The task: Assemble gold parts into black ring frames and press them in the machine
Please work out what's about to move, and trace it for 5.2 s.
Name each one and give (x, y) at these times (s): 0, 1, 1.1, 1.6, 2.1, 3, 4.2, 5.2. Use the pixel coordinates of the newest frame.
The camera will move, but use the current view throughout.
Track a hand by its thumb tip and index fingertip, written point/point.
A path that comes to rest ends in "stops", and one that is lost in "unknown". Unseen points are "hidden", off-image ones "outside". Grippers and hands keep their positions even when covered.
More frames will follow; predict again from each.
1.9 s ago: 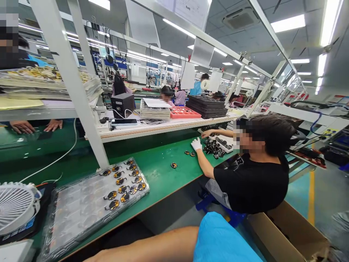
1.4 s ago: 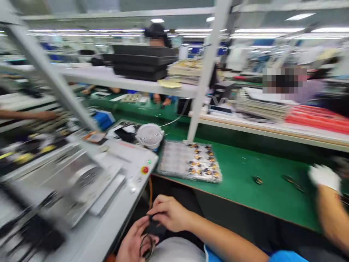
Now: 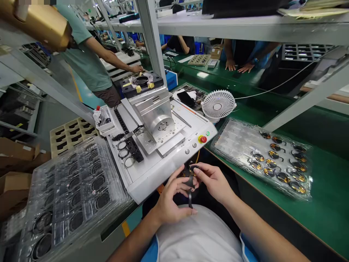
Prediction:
black ring frame: (190, 199) (184, 188) (184, 189) (185, 191) (186, 190) (172, 177) (178, 181) hidden
black and gold disc with flex cable: (189, 177) (187, 189) (187, 190) (185, 192) (186, 191) (172, 178) (178, 181) hidden
left hand: (197, 216)/(188, 179) (186, 202)/(182, 178) (187, 203)/(182, 180) (187, 207)/(182, 182) (187, 205)/(181, 181) (173, 183)/(168, 169) (182, 186)/(174, 169) (193, 198)/(192, 188)
right hand: (193, 169)/(189, 171) (186, 189)/(195, 190) (184, 190)/(195, 190) (186, 193)/(192, 184) (185, 191)/(191, 183) (172, 166)/(181, 165) (177, 180)/(185, 185) unknown

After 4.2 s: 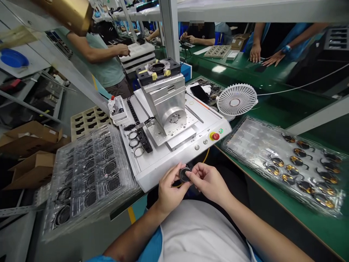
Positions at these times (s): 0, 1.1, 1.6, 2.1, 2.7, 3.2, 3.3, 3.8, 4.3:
black ring frame: (158, 68) (158, 68) (158, 68) (158, 68) (145, 54) (235, 125) (233, 129) (225, 141) (219, 151)
black ring frame: hidden hidden hidden (39, 208) (130, 60) (142, 64) (144, 65) (154, 69) (154, 69)
left hand: (189, 180)/(182, 163) (200, 193)/(200, 184) (83, 197)/(80, 185) (46, 210)/(45, 223) (143, 67)/(134, 81) (178, 101)/(163, 73) (181, 102)/(161, 73) (169, 146)/(159, 98) (195, 189)/(193, 173)

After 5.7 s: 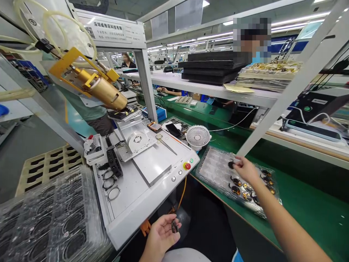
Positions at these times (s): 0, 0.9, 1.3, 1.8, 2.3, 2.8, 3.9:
black ring frame: (174, 227) (167, 232) (160, 232) (167, 232) (179, 233) (178, 241) (172, 225)
black and gold disc with flex cable: (232, 164) (170, 217) (166, 209) (163, 201) (178, 201) (180, 208) (183, 216)
left hand: (178, 235)/(176, 217) (163, 240)/(168, 212) (156, 238)/(162, 210) (171, 243)/(160, 204) (181, 222)/(179, 205) (178, 230)/(177, 210) (175, 241)/(169, 214)
right hand: (233, 166)/(231, 159) (173, 212)/(174, 219) (168, 164)/(171, 166) (169, 190)/(171, 190) (177, 198)/(176, 202) (175, 209)/(176, 209) (184, 217)/(186, 223)

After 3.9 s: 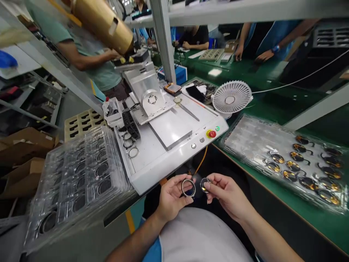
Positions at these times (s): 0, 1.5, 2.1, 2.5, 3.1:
black ring frame: (188, 188) (187, 193) (172, 182) (178, 184) (181, 181)
black and gold disc with flex cable: (206, 185) (187, 193) (172, 183) (178, 184) (181, 181)
left hand: (192, 202)/(186, 177) (190, 207)/(182, 183) (175, 188)/(171, 175) (185, 194)/(172, 170) (185, 188)/(175, 169)
right hand: (202, 184)/(204, 188) (182, 191)/(192, 194) (176, 162)/(184, 159) (183, 144)/(193, 150) (179, 181)/(189, 187)

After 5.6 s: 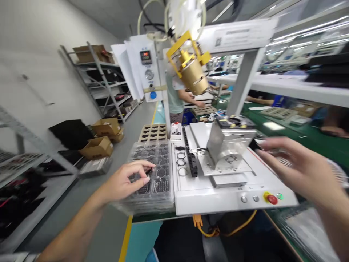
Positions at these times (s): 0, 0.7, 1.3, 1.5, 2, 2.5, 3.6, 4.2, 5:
black ring frame: (236, 121) (252, 114) (258, 172) (260, 189) (264, 228) (245, 246) outside (229, 247) hidden
black ring frame: (148, 170) (244, 113) (263, 115) (263, 115) (263, 115) (263, 115) hidden hidden hidden
black and gold disc with flex cable: outside outside outside outside outside outside (268, 244) (233, 233) hidden
left hand: (147, 176)/(142, 184) (243, 113)/(229, 121) (243, 144)/(238, 120) (240, 154)/(239, 129) (241, 252)/(238, 230) (251, 257)/(245, 234) outside/(262, 251) (229, 251)/(234, 225) unknown
right hand: (255, 143)/(255, 139) (254, 116)/(254, 111) (280, 210)/(279, 196) (264, 214)/(271, 194) (260, 229)/(258, 210) (284, 260)/(288, 243) (274, 246)/(270, 229) (248, 226)/(247, 230) (221, 211)/(227, 206)

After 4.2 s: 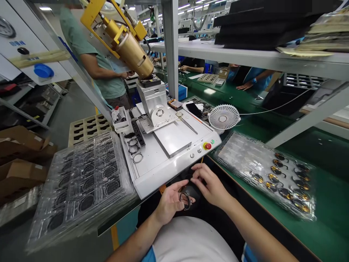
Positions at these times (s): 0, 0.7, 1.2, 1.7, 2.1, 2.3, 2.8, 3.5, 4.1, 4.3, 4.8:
black ring frame: (185, 201) hidden hidden hidden (184, 191) (183, 194) (186, 190) (187, 190) (178, 179) (172, 178) (174, 183)
black and gold disc with flex cable: (187, 189) hidden hidden (200, 180) (188, 191) (184, 194) (186, 189) (188, 190) (178, 179) (172, 178) (174, 183)
right hand: (195, 177)/(195, 181) (178, 177)/(183, 170) (185, 182)/(189, 175) (201, 181)/(195, 179) (187, 191)/(194, 192) (182, 196)/(191, 190) (186, 191)/(191, 182) (184, 187)/(192, 187) (182, 168)/(187, 169) (188, 145)/(194, 150) (177, 181)/(185, 186)

